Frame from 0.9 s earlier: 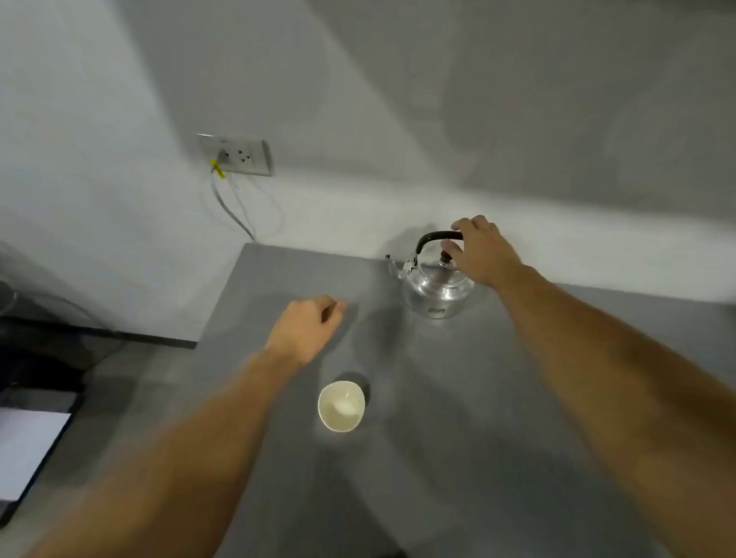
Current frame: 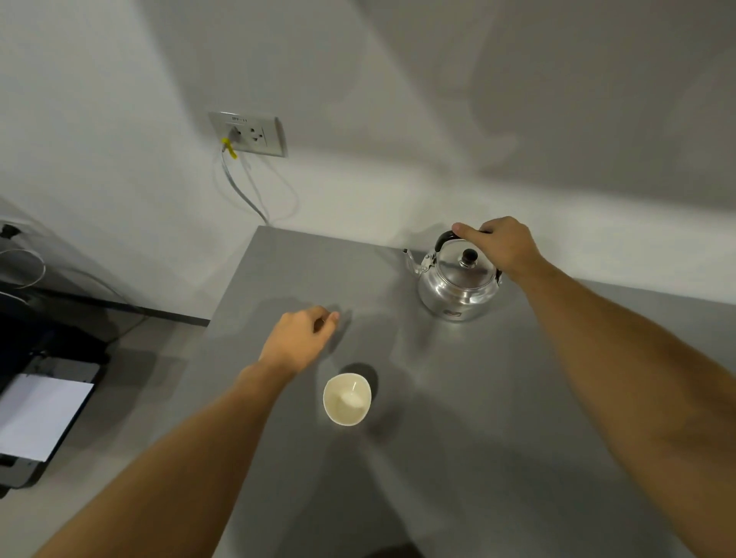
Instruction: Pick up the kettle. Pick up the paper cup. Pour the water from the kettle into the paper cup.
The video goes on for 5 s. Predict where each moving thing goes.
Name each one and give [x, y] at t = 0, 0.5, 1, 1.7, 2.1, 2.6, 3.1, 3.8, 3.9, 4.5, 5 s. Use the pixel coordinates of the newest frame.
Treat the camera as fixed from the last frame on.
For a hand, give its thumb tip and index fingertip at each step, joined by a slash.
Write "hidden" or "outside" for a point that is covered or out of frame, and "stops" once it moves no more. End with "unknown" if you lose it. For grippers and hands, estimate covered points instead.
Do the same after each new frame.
silver metal kettle with black handle: [459, 282] [471, 330] [467, 399] [448, 420] [439, 412] [442, 406] [448, 401] [452, 398] stops
left hand: [333, 314]/[322, 335] [314, 376]/[321, 371] [356, 442]/[347, 389] [365, 425]/[350, 386] stops
right hand: [454, 224]/[494, 249] [467, 267]/[509, 303] [445, 339]/[504, 364] [386, 370]/[450, 387] [373, 369]/[430, 387] [367, 368]/[413, 388] [363, 368]/[409, 386] [363, 371]/[402, 388] [363, 371]/[402, 388] [365, 372]/[399, 388] [364, 371]/[396, 387]

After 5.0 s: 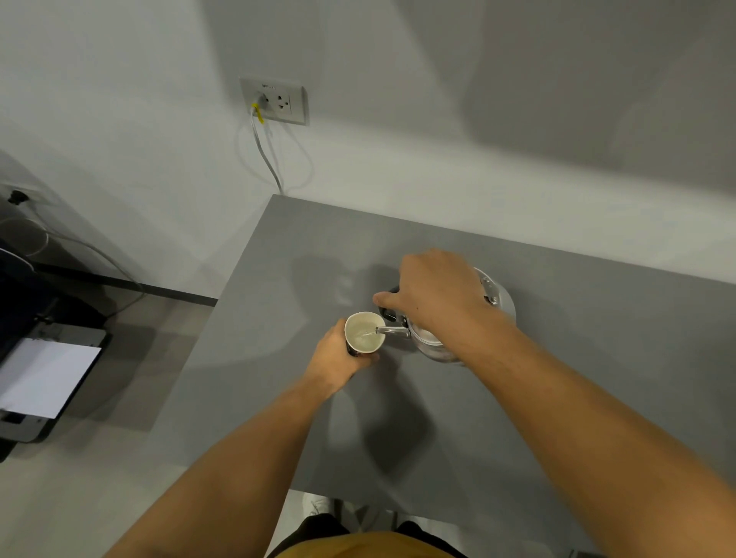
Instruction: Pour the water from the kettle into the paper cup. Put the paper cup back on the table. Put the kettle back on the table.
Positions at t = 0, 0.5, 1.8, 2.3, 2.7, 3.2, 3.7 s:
silver metal kettle with black handle: [459, 316] [459, 316] [463, 353] [474, 326] [471, 259] [462, 232] [464, 229]
left hand: [379, 359]/[364, 326] [379, 359]/[364, 325] [390, 353]/[366, 324] [352, 281]/[352, 299] [358, 244]/[356, 260] [360, 222]/[357, 236] [360, 222]/[356, 237]
right hand: [387, 292]/[415, 300] [386, 293]/[415, 300] [434, 296]/[488, 317] [475, 262]/[521, 295] [482, 204]/[508, 232] [470, 183]/[491, 213] [464, 182]/[488, 206]

